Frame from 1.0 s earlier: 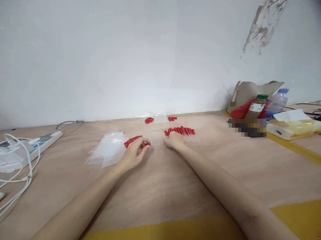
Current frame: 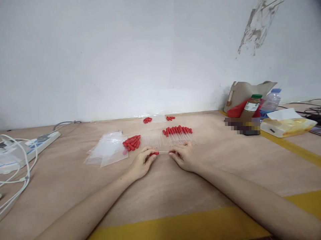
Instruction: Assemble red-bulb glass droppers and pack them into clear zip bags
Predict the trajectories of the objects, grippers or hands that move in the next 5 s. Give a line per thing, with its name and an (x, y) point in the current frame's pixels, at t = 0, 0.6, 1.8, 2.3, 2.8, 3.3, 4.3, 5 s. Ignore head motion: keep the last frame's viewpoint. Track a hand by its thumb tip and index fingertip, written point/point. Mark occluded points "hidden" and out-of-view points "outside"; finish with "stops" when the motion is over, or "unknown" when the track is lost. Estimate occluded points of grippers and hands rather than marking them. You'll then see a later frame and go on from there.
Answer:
red rubber bulb: (155, 153) (156, 158) (156, 158) (182, 129) (173, 127) stops
red rubber bulb: hidden hidden hidden hidden hidden hidden (138, 144) (155, 154)
clear glass dropper tube: hidden hidden hidden hidden hidden hidden (175, 146) (166, 152)
left hand: (156, 155)/(159, 154) (158, 159)/(160, 160) (158, 160)/(160, 155) (153, 162)/(156, 161) (153, 163)/(156, 160) (153, 163)/(156, 161) (139, 144)/(141, 142) (157, 156)/(157, 154)
right hand: (172, 153)/(170, 155) (170, 156)/(167, 158) (168, 158)/(169, 160) (180, 132)/(182, 137) (171, 133)/(172, 135) unknown

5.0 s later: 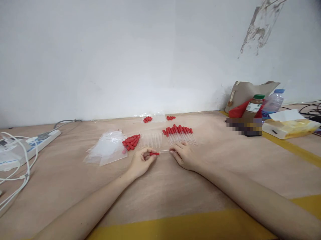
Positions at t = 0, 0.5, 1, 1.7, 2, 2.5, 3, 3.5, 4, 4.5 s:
red rubber bulb: (154, 153) (154, 152) (155, 154) (156, 160) (155, 157) (179, 134) hidden hidden hidden hidden
clear glass dropper tube: (166, 151) (165, 151) (165, 154) (164, 158) (162, 157) hidden hidden hidden hidden hidden
left hand: (157, 155)/(156, 153) (156, 154)/(155, 150) (158, 155)/(160, 155) (159, 161)/(160, 160) (156, 158)/(158, 155) (152, 157)/(153, 154) (152, 157)/(153, 151) (137, 141)/(130, 140) (137, 145)/(129, 144) (132, 145)/(129, 136)
right hand: (173, 151)/(170, 152) (172, 152)/(170, 153) (171, 155)/(169, 157) (167, 156)/(167, 160) (165, 158)/(166, 160) (175, 135)/(177, 141) (169, 133)/(172, 136) (161, 135)/(165, 137) (161, 137)/(164, 137) (174, 140)/(175, 142)

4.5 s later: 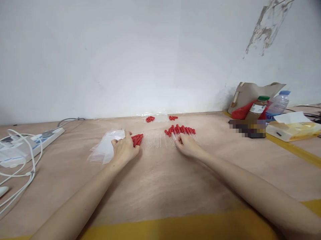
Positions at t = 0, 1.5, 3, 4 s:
clear glass dropper tube: (174, 137) (168, 156) hidden hidden
left hand: (136, 145)/(133, 135) (165, 159)/(164, 160) (155, 159)/(157, 159) (151, 154)/(146, 157)
right hand: (177, 141)/(178, 143) (174, 155)/(171, 157) (170, 135)/(172, 138) (166, 137)/(167, 139)

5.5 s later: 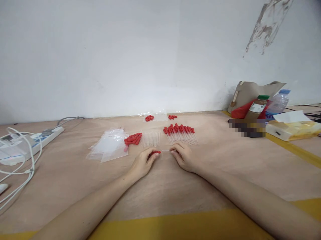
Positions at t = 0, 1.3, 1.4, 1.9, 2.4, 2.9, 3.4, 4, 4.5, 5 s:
red rubber bulb: (156, 152) (157, 160) (158, 160) (182, 138) (185, 129) hidden hidden hidden hidden hidden
clear glass dropper tube: (168, 151) (166, 159) (166, 159) hidden hidden hidden hidden hidden hidden hidden
left hand: (158, 154)/(161, 154) (163, 161)/(163, 162) (163, 161)/(164, 161) (155, 155)/(157, 153) (157, 160)/(155, 162) (156, 158)/(154, 160) (132, 149)/(125, 148) (124, 147)/(126, 149) (136, 147)/(134, 149) (152, 154)/(154, 149)
right hand: (174, 152)/(170, 153) (169, 158)/(169, 162) (168, 158)/(168, 161) (180, 139)/(179, 142) (182, 130)/(183, 133) (182, 130)/(182, 133) (178, 133)/(178, 135) (162, 136)/(164, 137) (160, 136)/(161, 135) (166, 133)/(168, 134)

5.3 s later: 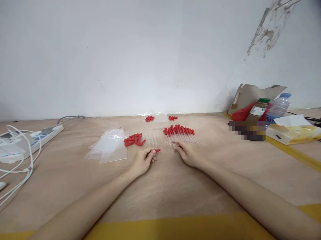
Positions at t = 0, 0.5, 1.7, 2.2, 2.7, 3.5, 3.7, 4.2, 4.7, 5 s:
red rubber bulb: (157, 151) (156, 150) (155, 159) (159, 148) (162, 133) hidden hidden hidden hidden hidden
clear glass dropper tube: (171, 145) (166, 149) (164, 157) (167, 154) hidden hidden hidden hidden hidden hidden
red rubber bulb: hidden hidden hidden hidden hidden (141, 143) (141, 141) (153, 157) (154, 152) (156, 153)
clear glass dropper tube: hidden hidden hidden hidden hidden hidden hidden (169, 139) (166, 151) (165, 153)
left hand: (155, 151)/(159, 151) (155, 151)/(158, 150) (161, 160)/(162, 161) (154, 155)/(156, 147) (155, 157)/(157, 157) (142, 143)/(141, 143) (142, 143)/(141, 143) (153, 159)/(156, 155) (155, 153)/(156, 153) (157, 155)/(158, 154)
right hand: (177, 147)/(172, 143) (172, 151)/(168, 151) (170, 157)/(167, 159) (171, 155)/(172, 158) (163, 135)/(166, 140) (158, 137)/(161, 137) (158, 138)/(160, 137) (170, 141)/(169, 140) (173, 152)/(170, 153) (172, 154)/(169, 154)

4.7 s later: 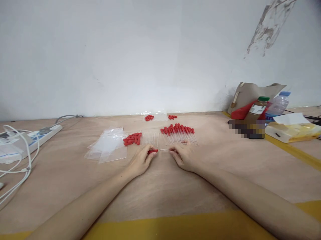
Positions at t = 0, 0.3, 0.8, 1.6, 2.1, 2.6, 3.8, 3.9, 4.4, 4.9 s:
red rubber bulb: (153, 151) (156, 152) (157, 155) (155, 159) hidden hidden hidden hidden hidden hidden
clear glass dropper tube: (166, 150) (165, 152) (164, 154) (164, 157) hidden hidden hidden hidden hidden hidden
left hand: (155, 152)/(156, 152) (157, 154)/(158, 153) (159, 157)/(161, 157) (160, 160)/(161, 158) (155, 157)/(158, 145) (157, 167)/(164, 156) (141, 134)/(141, 132) (143, 135)/(142, 132) (140, 132)/(139, 131) (142, 136)/(139, 139)
right hand: (173, 151)/(169, 152) (172, 153)/(169, 153) (172, 153)/(167, 154) (167, 156)/(167, 159) (176, 141)/(176, 144) (165, 132)/(168, 135) (158, 138)/(160, 140) (158, 138)/(161, 140) (163, 135)/(166, 137) (176, 146)/(170, 141)

